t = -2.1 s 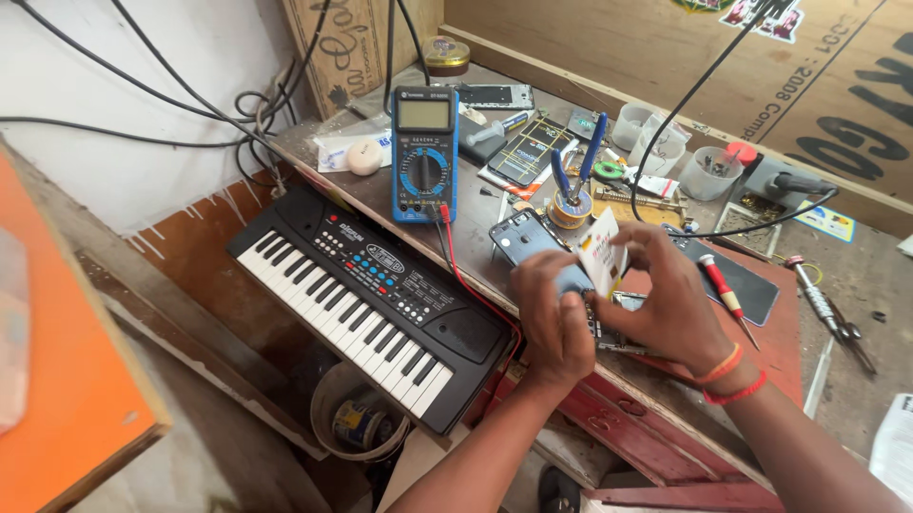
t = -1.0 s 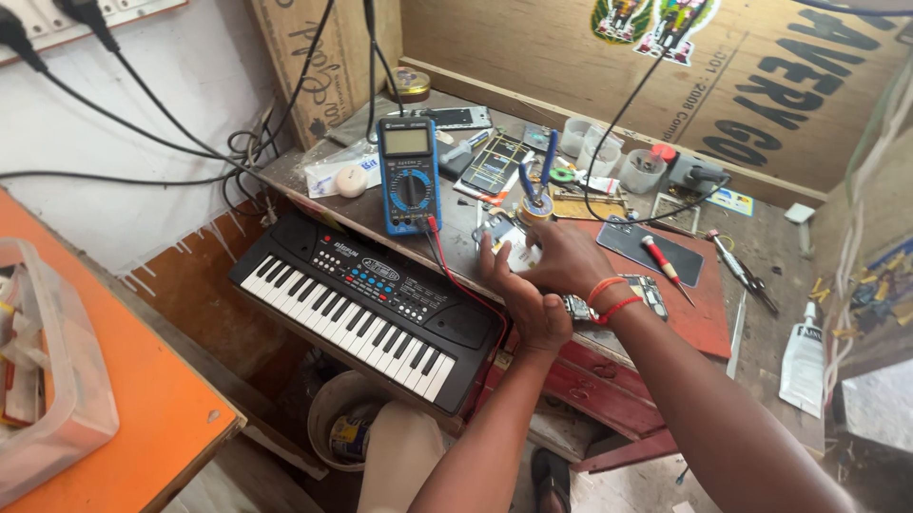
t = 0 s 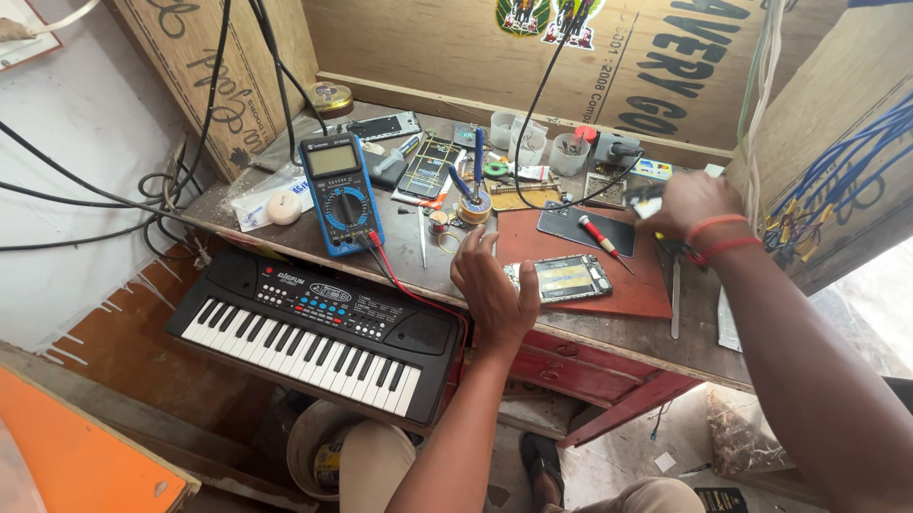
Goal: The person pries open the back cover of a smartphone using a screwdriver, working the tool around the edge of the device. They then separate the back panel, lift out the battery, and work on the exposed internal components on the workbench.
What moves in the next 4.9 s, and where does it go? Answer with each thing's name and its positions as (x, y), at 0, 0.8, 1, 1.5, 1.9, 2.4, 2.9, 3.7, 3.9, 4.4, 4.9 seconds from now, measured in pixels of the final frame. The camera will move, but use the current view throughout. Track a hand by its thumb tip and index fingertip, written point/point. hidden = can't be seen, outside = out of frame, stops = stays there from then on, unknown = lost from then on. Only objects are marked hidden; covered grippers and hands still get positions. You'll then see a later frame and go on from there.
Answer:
black phone with white and yellow battery label: (656, 201) (651, 173) (659, 177) (680, 192) stops
red-handled screwdriver: (602, 241) (602, 241) (602, 241) (604, 241) (622, 222) (629, 227) (669, 219) (603, 212) (597, 219) (573, 266) (562, 278)
left hand: (528, 261)/(495, 234) (540, 258)/(512, 235) (542, 260)/(516, 237) (544, 263)/(521, 247) (537, 249)/(519, 255) (549, 325)/(536, 253) (535, 308)/(523, 259) (532, 301)/(524, 256) (530, 300)/(523, 253) (519, 286)/(518, 250) (521, 285)/(517, 243)
right hand: (633, 237)/(670, 213) (662, 168)/(662, 145) (639, 173)/(644, 171) (606, 249)/(621, 239) (625, 249)/(623, 214) (635, 245)/(637, 232) (666, 230)/(673, 215) (604, 230)/(603, 224) (602, 239)/(599, 238) (578, 293)/(571, 288) (564, 300)/(567, 291)

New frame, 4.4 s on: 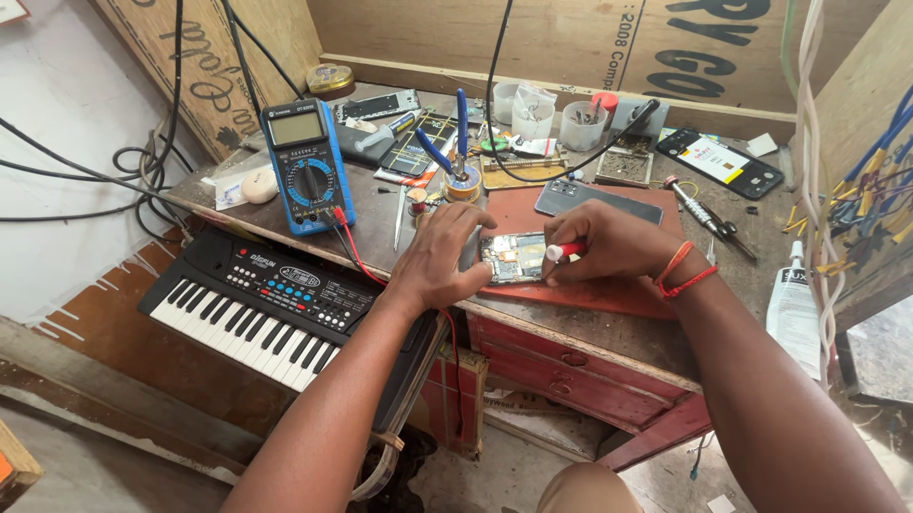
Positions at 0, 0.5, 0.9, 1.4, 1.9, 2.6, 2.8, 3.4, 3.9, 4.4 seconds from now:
red-handled screwdriver: (566, 251) (550, 266) (623, 176) (630, 183) (605, 188) (643, 180) (630, 195) (611, 202) (643, 176) (743, 196)
dark blue-grey smartphone: (596, 201) (596, 201) (596, 201) (596, 201) (596, 201) (596, 201) (590, 209) (587, 207) (617, 206) (694, 202)
left hand: (484, 269)/(487, 225) (486, 268)/(484, 216) (487, 269)/(487, 218) (489, 272)/(488, 220) (495, 249)/(487, 216) (491, 236)/(478, 220) stops
right hand: (557, 280)/(548, 273) (540, 289)/(546, 277) (601, 186)/(608, 178) (615, 202)/(622, 192) (581, 205)/(594, 196) (630, 193)/(637, 187) (619, 209)/(628, 198) (601, 216)/(607, 200) (623, 192)/(637, 180) (710, 203)/(737, 200)

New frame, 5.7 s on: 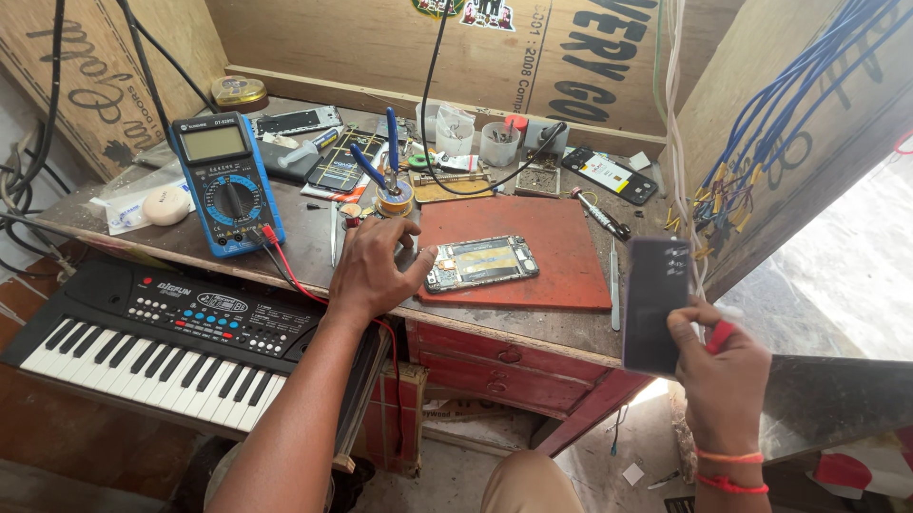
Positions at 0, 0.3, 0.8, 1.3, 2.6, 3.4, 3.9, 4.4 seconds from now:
red-handled screwdriver: (720, 335) (667, 331) (656, 336) (642, 352) (634, 328) (634, 266) (630, 216) (625, 213)
dark blue-grey smartphone: (658, 304) (616, 331) (614, 328) (643, 307) (628, 286) (628, 300) (655, 265) (655, 265)
right hand: (674, 319)/(676, 313) (637, 328)/(641, 318) (636, 335)/(636, 315) (619, 346)/(625, 334) (621, 328)/(631, 295) (621, 268)/(633, 261) (626, 215)/(631, 215) (615, 215)/(619, 214)

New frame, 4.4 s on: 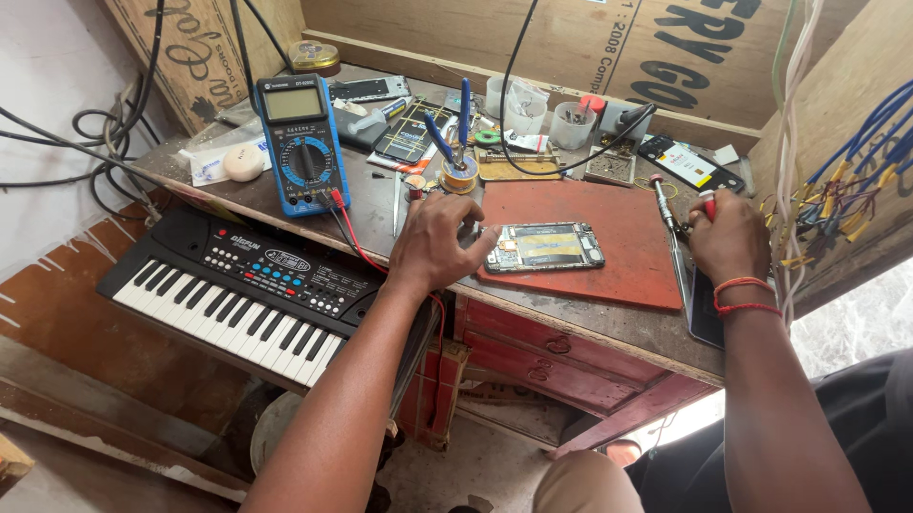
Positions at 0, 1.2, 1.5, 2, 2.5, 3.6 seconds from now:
red-handled screwdriver: (709, 209) (653, 158) (615, 175) (624, 180) (630, 171) (627, 170)
left hand: (495, 231)/(473, 230) (509, 274)/(499, 210) (510, 273)/(495, 222) (526, 274)/(510, 225) (536, 260)/(532, 208) (539, 266)/(539, 218)
right hand: (698, 210)/(702, 210) (648, 134)/(631, 137) (618, 143)/(604, 156) (626, 139)/(647, 121) (621, 147)/(643, 128) (614, 149)/(633, 123)

